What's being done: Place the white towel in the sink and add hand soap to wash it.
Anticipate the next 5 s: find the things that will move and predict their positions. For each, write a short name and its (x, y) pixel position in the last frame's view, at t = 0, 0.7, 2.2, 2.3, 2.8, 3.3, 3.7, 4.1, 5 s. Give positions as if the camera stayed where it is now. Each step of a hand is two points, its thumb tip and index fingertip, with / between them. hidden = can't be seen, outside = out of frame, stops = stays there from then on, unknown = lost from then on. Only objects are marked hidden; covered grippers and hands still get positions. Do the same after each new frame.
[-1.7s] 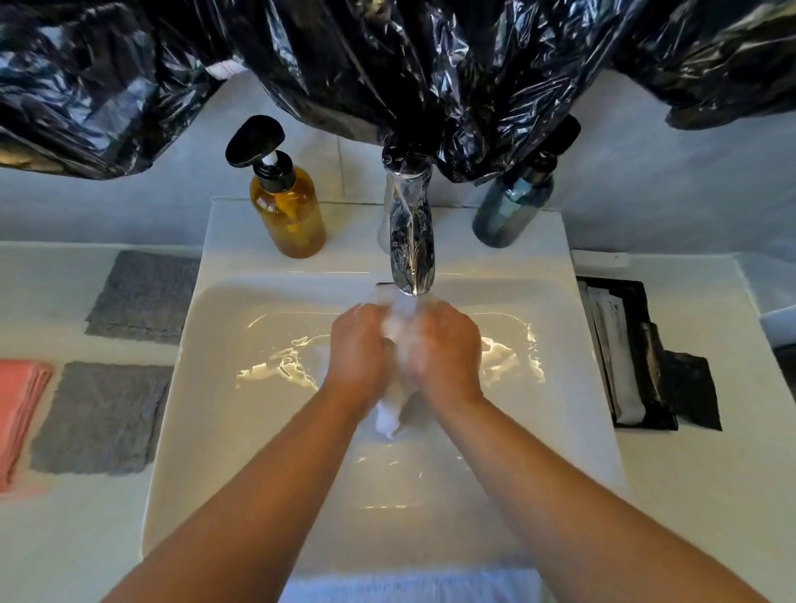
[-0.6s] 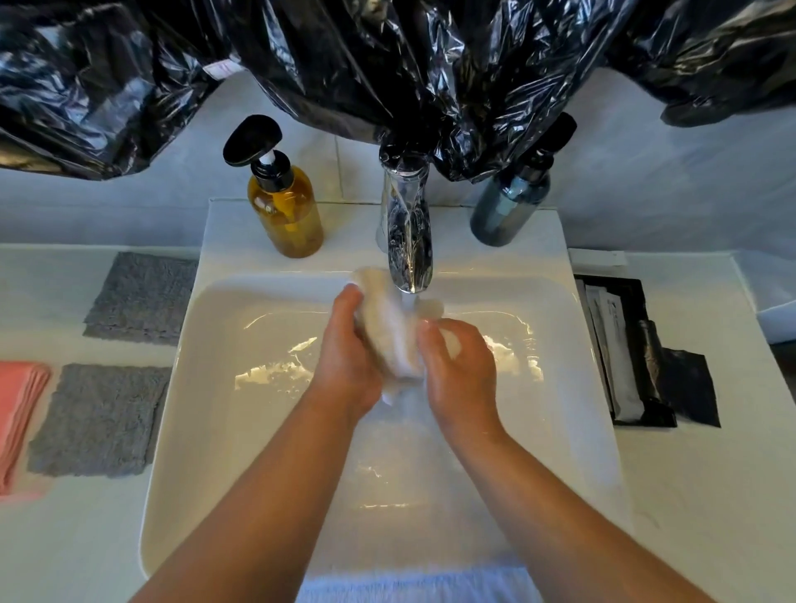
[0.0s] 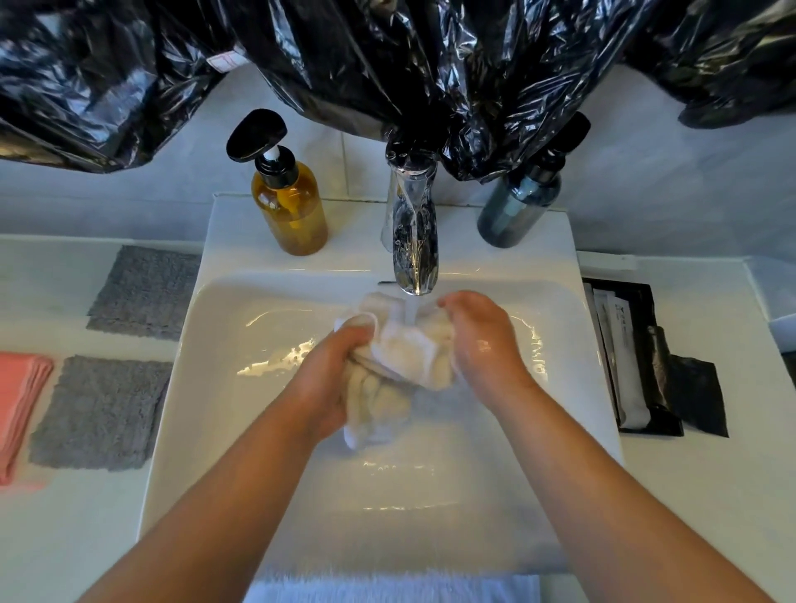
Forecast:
white towel: (396, 363) (397, 356) (403, 362) (405, 365) (400, 344) (400, 344) (390, 337) (417, 348) (396, 341)
left hand: (369, 327)/(394, 328) (387, 311)/(400, 316) (353, 319)/(378, 323) (353, 304)/(372, 309) (400, 303)/(410, 306) (371, 289)/(370, 292) (371, 299)/(375, 298) (397, 336)/(387, 307) (354, 303)/(368, 315)
right hand: (445, 298)/(429, 315) (418, 294)/(420, 318) (439, 349)/(415, 337) (445, 364)/(425, 349) (430, 299)/(430, 322) (413, 318)/(409, 298) (396, 272)/(404, 305) (441, 296)/(429, 316) (428, 282)/(395, 304)

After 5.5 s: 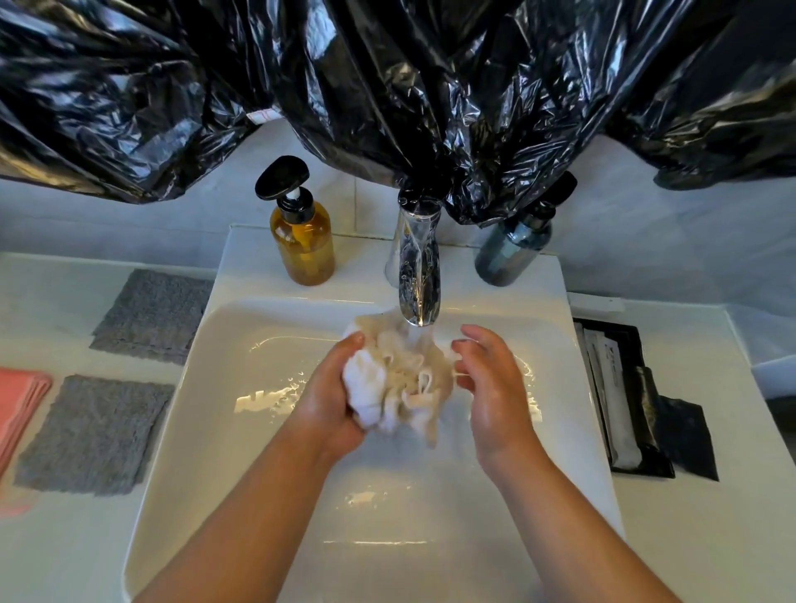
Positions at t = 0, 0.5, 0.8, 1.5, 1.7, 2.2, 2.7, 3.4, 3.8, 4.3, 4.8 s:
white towel: (398, 377) (402, 385) (401, 384) (389, 389) (392, 382) (403, 393) (418, 381) (390, 379) (406, 389) (395, 385) (408, 390)
left hand: (378, 334)/(396, 343) (395, 333)/(392, 325) (393, 348)/(384, 364) (385, 343)/(392, 351) (385, 346)/(383, 356) (408, 336)/(401, 351) (395, 343)/(408, 331) (369, 343)/(359, 360) (397, 334)/(396, 353) (360, 353)/(365, 356) (396, 346)/(386, 359)
right hand: (458, 339)/(449, 324) (418, 370)/(425, 336) (415, 325)/(421, 354) (397, 326)/(406, 346) (406, 325)/(405, 352) (432, 355)/(417, 359) (454, 328)/(444, 337) (417, 329)/(405, 344) (431, 342)/(424, 367) (425, 338)/(408, 356) (434, 325)/(437, 363)

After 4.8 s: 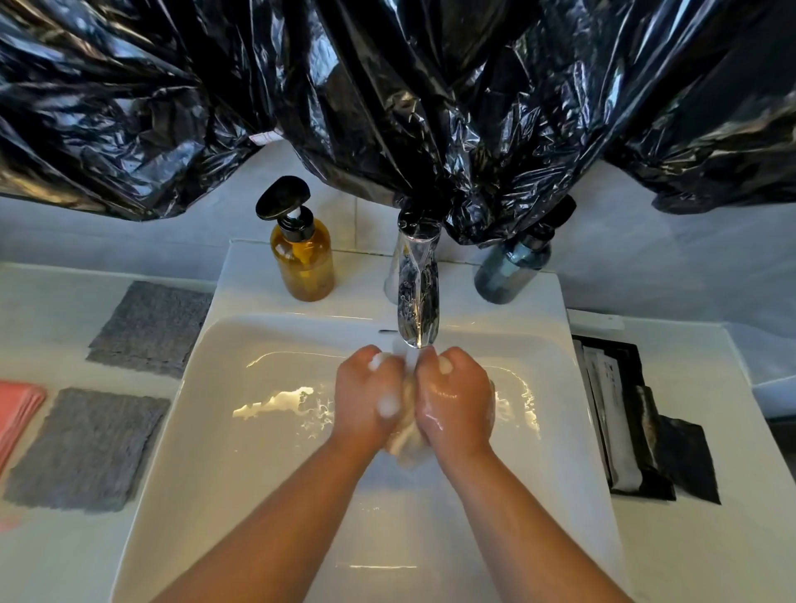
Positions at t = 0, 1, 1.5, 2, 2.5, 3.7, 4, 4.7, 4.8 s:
white towel: (405, 410) (378, 422) (337, 476) (376, 538) hidden hidden hidden hidden hidden
chrome faucet lever: (418, 297) (410, 295) (418, 344) stops
left hand: (394, 365)/(384, 378) (373, 413)/(377, 384) (328, 440)/(336, 403) (289, 532)/(272, 433) unknown
right hand: (432, 344)/(435, 383) (420, 291)/(411, 238) (277, 561)/(363, 411) (593, 448)/(586, 419) unknown

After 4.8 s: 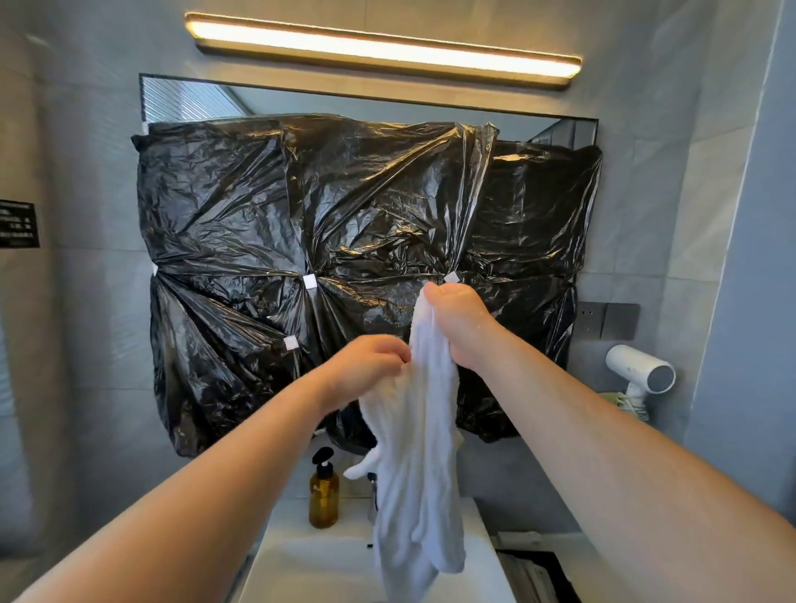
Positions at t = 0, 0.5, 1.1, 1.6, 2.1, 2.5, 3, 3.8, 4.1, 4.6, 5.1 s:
white towel: (417, 441) (416, 429) (434, 411) (397, 417) (405, 446) (405, 469) (381, 439) (380, 412) (378, 420) (370, 418) (375, 410)
left hand: (397, 376)/(413, 362) (401, 348)/(408, 347) (368, 340)/(369, 341) (408, 435)/(437, 440) (387, 444)/(390, 425) (368, 484)/(393, 422) (365, 465)/(387, 466) (362, 427)/(380, 432) (361, 436)/(383, 444) (347, 425)/(373, 443) (358, 426)/(355, 421)
right hand: (427, 289)/(432, 306) (438, 312)/(442, 318) (438, 399)/(432, 377) (394, 347)/(383, 343) (422, 395)/(384, 433) (422, 430)/(388, 445) (404, 418)/(387, 422) (402, 367)/(372, 395) (385, 388)/(375, 396) (379, 390)/(367, 393) (404, 370)/(377, 392)

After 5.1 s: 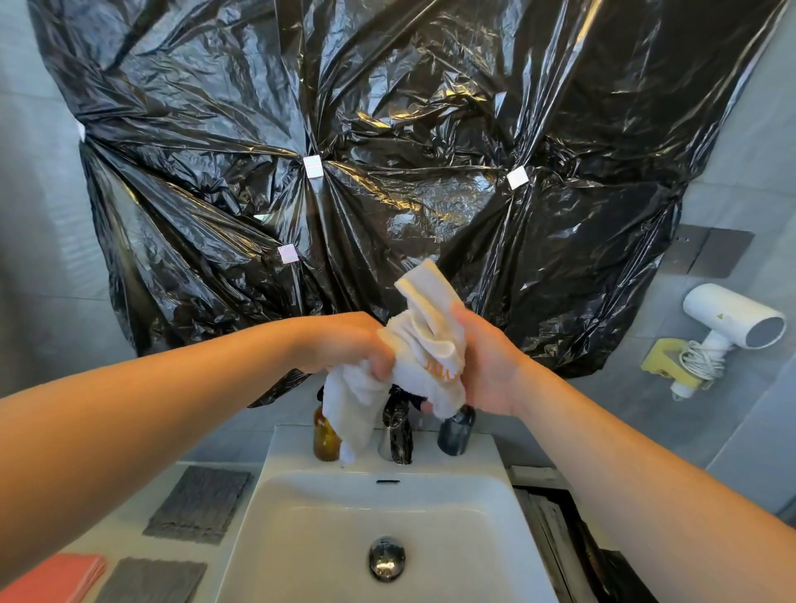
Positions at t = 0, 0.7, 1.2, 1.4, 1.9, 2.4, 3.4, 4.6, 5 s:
white towel: (404, 358) (405, 366) (408, 355) (408, 360) (403, 358) (410, 351) (399, 371) (406, 358) (407, 318)
left hand: (382, 380)/(376, 370) (381, 378)/(401, 395) (395, 368)/(404, 370) (398, 377)/(405, 381) (384, 362)/(404, 387) (408, 358)/(411, 356) (417, 333)/(433, 385) (399, 365)/(403, 388) (399, 324)/(403, 346)
right hand: (447, 306)/(406, 332) (431, 318)/(422, 345) (441, 298)/(418, 331) (434, 301)/(415, 337) (425, 304)/(415, 331) (442, 294)/(417, 317) (433, 303)/(422, 320) (425, 316)/(426, 317) (434, 272)/(416, 267)

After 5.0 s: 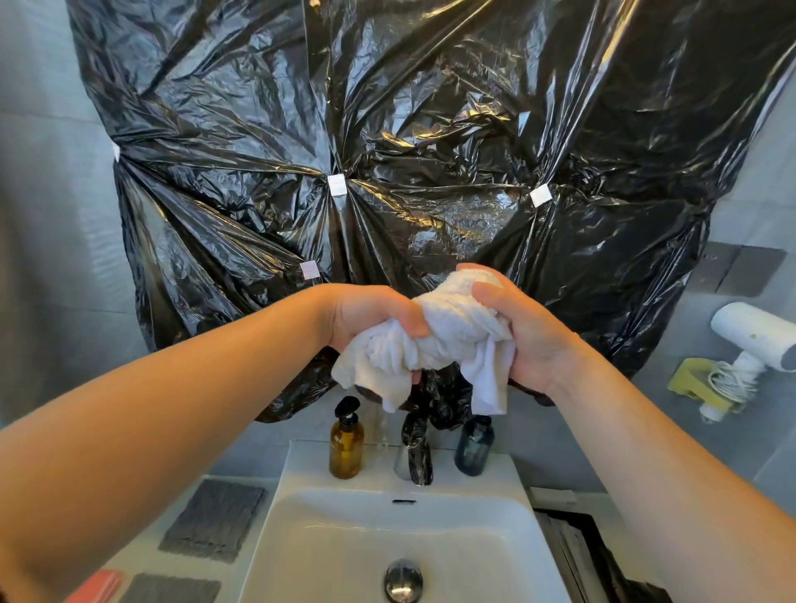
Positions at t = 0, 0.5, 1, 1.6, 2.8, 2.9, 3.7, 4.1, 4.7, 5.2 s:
white towel: (433, 338) (426, 372) (421, 370) (428, 398) (554, 446) (557, 432) (525, 552) (508, 467) (524, 452) (498, 406)
left hand: (426, 345)/(428, 367) (414, 385)/(409, 393) (406, 376)/(413, 398) (424, 421)/(435, 425) (565, 364)/(595, 389) (580, 335)/(606, 350) (512, 316)/(536, 385) (436, 260)/(427, 275) (431, 235)/(418, 242) (409, 183)/(434, 176)
right hand: (463, 294)/(442, 287) (443, 332)/(439, 332) (448, 335)/(431, 321) (448, 396)/(442, 352) (617, 223)/(553, 272) (672, 301)/(564, 355) (666, 369)/(667, 319) (676, 296)/(662, 262) (691, 277)/(681, 268) (685, 327)/(653, 318)

